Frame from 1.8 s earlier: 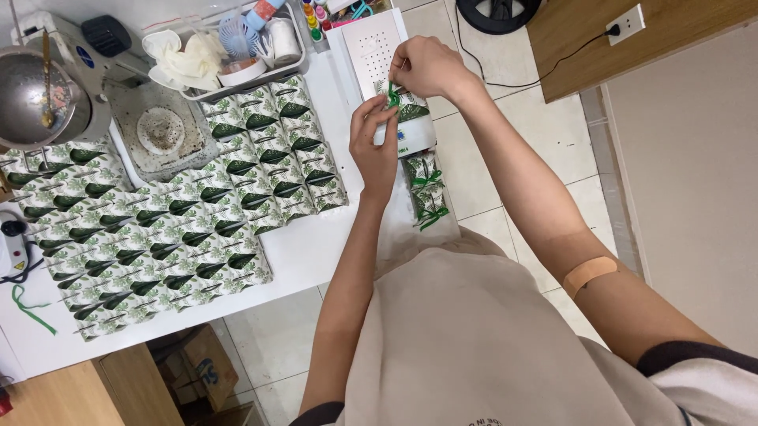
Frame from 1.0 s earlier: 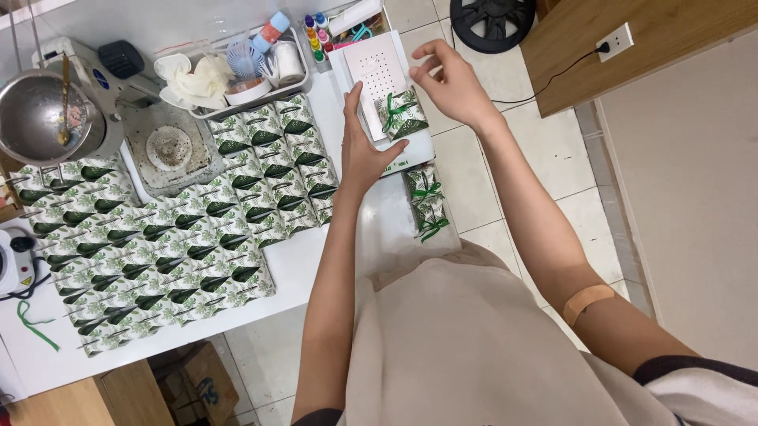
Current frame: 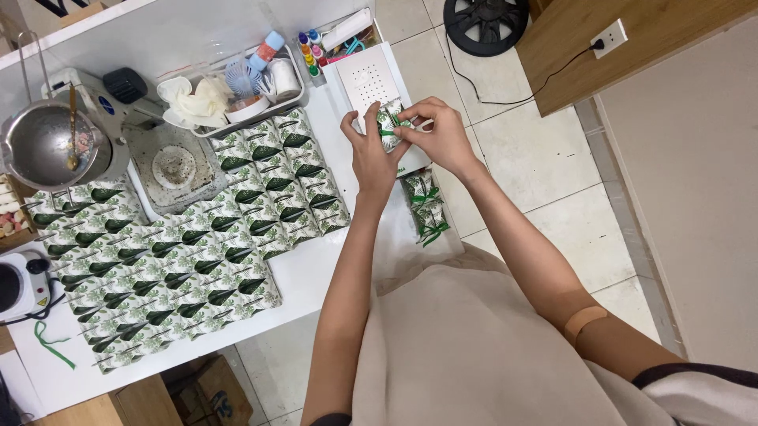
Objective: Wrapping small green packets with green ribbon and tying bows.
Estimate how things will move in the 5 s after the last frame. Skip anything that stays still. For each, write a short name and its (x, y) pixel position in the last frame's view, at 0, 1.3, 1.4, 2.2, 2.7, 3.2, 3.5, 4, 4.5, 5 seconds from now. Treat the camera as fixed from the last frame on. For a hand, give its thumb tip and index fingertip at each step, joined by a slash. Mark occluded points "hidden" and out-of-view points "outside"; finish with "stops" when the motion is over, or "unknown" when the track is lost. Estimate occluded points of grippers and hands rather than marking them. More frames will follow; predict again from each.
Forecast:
leaf-patterned gift packet with green bow: (392, 124) (389, 113) (388, 112) (391, 106) (395, 104) (388, 109) (383, 107) stops
left hand: (409, 141)/(376, 102) (397, 152)/(370, 91) (389, 145)/(366, 98) (396, 126)/(400, 110) (400, 122)/(400, 119) (401, 113)/(389, 97) (387, 123)/(370, 80) (393, 120)/(381, 89) (394, 127)/(375, 103) (382, 123)/(378, 118)
right hand: (397, 132)/(399, 118) (418, 115)/(413, 113) (418, 115)/(413, 116) (410, 112)/(409, 107) (411, 108)/(411, 104) (401, 132)/(402, 129) (397, 135)/(398, 131) (398, 135)/(398, 132) (400, 121)/(402, 97) (401, 110)/(397, 93)

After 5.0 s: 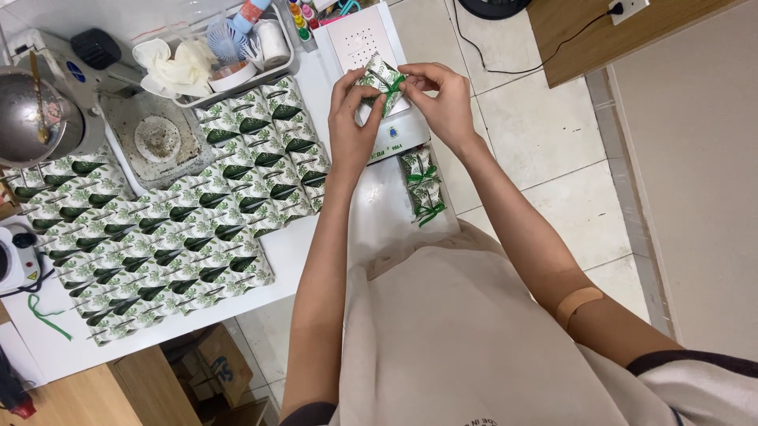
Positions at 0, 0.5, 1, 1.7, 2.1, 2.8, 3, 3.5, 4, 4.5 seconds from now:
left hand: (383, 99)/(378, 94) (385, 101)/(381, 97) (383, 102)/(376, 104) (379, 103)/(366, 89) (393, 94)/(383, 69) (391, 91)/(381, 75) (393, 88)/(381, 77) (396, 86)/(383, 77) (393, 86)/(384, 76) (390, 95)/(379, 72)
right hand: (404, 85)/(400, 66) (408, 81)/(411, 72) (403, 78)/(407, 76) (410, 76)/(417, 65) (405, 96)/(400, 103) (408, 96)/(409, 96) (391, 119)/(403, 108) (394, 106)/(397, 100) (396, 113)/(396, 108) (398, 127)/(407, 110)

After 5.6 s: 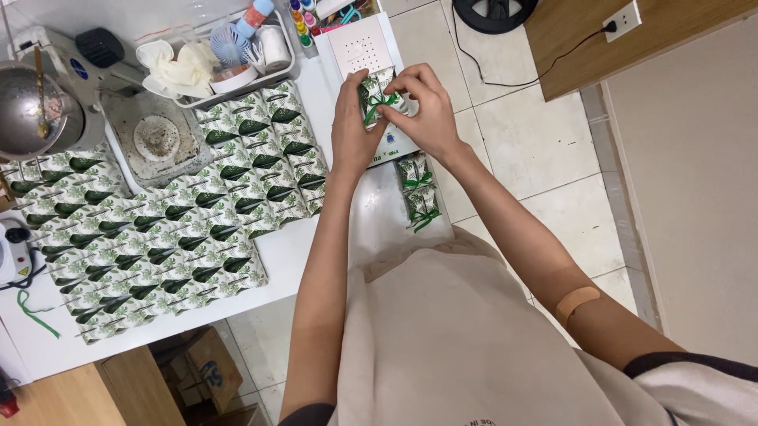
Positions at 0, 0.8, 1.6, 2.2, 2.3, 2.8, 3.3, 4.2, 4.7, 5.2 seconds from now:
left hand: (387, 113)/(364, 70) (389, 122)/(370, 70) (377, 109)/(374, 101) (375, 104)/(371, 103) (374, 105)/(371, 102) (377, 106)/(373, 103) (376, 106)/(371, 107) (366, 102)/(352, 96) (397, 104)/(366, 83) (392, 109)/(382, 91)
right hand: (382, 112)/(389, 92) (392, 110)/(387, 95) (404, 104)/(399, 97) (405, 89)/(407, 89) (404, 93)/(402, 86) (403, 105)/(400, 100) (401, 99)/(403, 99) (411, 86)/(407, 83) (407, 103)/(400, 82) (409, 94)/(409, 89)

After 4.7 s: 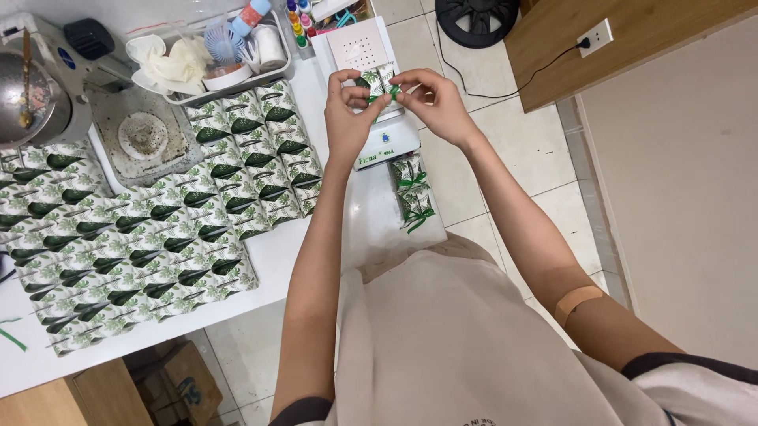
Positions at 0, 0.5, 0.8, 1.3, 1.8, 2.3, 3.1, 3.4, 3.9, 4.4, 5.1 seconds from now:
leaf-patterned gift packet with green bow: (378, 88) (383, 85) (382, 86) (384, 87) (379, 80) (383, 75) (373, 75) (368, 72) (372, 75) (370, 70) (373, 68)
left hand: (389, 98)/(359, 77) (385, 101)/(375, 83) (375, 98)/(371, 95) (370, 102)/(362, 84) (379, 100)/(363, 96) (391, 86)/(372, 91) (383, 86)/(368, 94) (378, 85)/(364, 93) (375, 94)/(361, 94) (378, 86)/(359, 98) (384, 82)/(360, 92)
right hand: (400, 96)/(393, 76) (401, 88)/(401, 83) (399, 90)/(400, 85) (406, 92)/(406, 67) (401, 97)/(402, 84) (403, 89)/(412, 83) (384, 106)/(398, 99) (383, 105)/(399, 100) (398, 94)/(406, 78) (383, 109)/(390, 110) (368, 100)/(365, 111)

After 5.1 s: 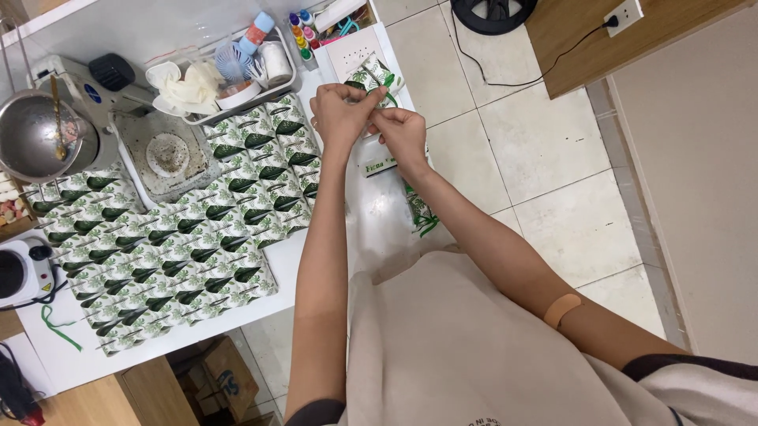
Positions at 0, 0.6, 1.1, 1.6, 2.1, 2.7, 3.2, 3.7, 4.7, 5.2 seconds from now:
leaf-patterned gift packet with green bow: (374, 79) (375, 81) (369, 87) (377, 104) (447, 186) (462, 241) (465, 236) (469, 246) (455, 237) (454, 233)
left hand: (386, 92)/(363, 104) (387, 94)/(366, 103) (377, 119)/(360, 110) (378, 122)/(367, 121) (444, 209)/(434, 205) (454, 255)/(448, 251) (463, 247)/(427, 218) (438, 221)/(444, 217) (434, 231)/(432, 221) (432, 228)/(432, 222)
right hand: (371, 111)/(369, 122) (383, 113)/(386, 122) (402, 103)/(409, 76) (404, 108)/(403, 100) (472, 201)/(471, 192) (473, 251)/(477, 247) (482, 248)/(485, 245) (489, 258)/(491, 255) (473, 244)/(476, 240) (478, 247)/(478, 211)

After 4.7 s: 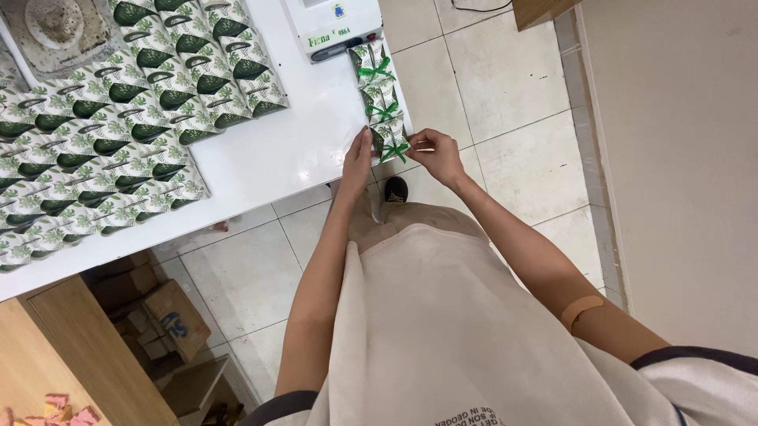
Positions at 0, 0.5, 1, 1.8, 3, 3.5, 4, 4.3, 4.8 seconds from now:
left hand: (366, 132)/(368, 128) (365, 131)/(369, 131) (363, 132)/(374, 134) (334, 179)/(343, 174) (176, 237)/(186, 230) (36, 281)/(31, 278) outside outside outside
right hand: (408, 152)/(412, 148) (414, 157)/(417, 115) (404, 158)/(403, 116) (432, 140)/(425, 110) (150, 187)/(147, 176) (63, 143)/(76, 147) outside/(1, 142) (21, 192)/(37, 191) outside

